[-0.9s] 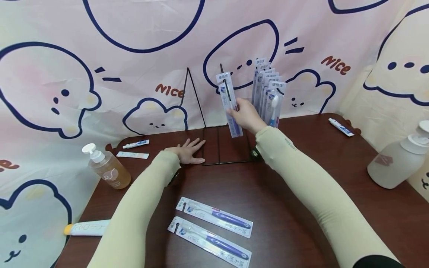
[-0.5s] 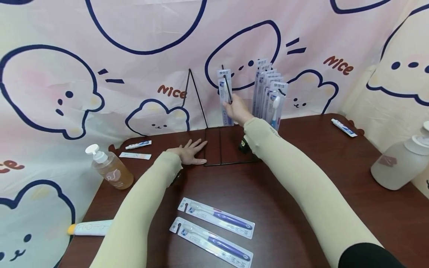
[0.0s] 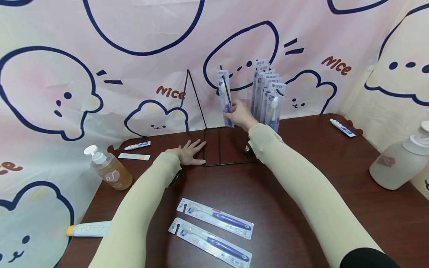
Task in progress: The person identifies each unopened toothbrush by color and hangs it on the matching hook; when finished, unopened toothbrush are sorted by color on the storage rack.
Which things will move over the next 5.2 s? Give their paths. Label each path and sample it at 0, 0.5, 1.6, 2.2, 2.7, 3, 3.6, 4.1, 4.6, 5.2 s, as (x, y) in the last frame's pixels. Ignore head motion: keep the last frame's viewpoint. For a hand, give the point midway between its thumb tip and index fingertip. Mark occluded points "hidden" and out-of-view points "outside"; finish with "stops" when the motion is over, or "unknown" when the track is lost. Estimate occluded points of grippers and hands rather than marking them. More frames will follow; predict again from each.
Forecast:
packaged purple toothbrush: (215, 218) (215, 218) (221, 208) (233, 182) (239, 139) (233, 132) (228, 110) (226, 105) stops
right hand: (223, 110) (217, 150) (222, 204) (238, 187) (233, 150) (228, 141) (223, 120) (222, 117) (225, 122) (216, 185)

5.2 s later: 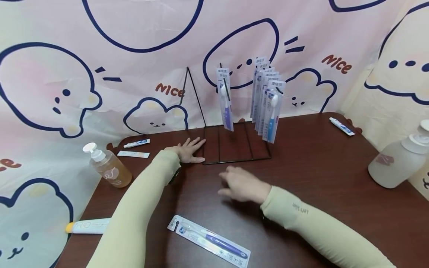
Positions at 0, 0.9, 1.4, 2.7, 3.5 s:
packaged purple toothbrush: (208, 241) (215, 228) (232, 181) (233, 116) hidden
right hand: (215, 183) (215, 229) (233, 186) (228, 121) unknown

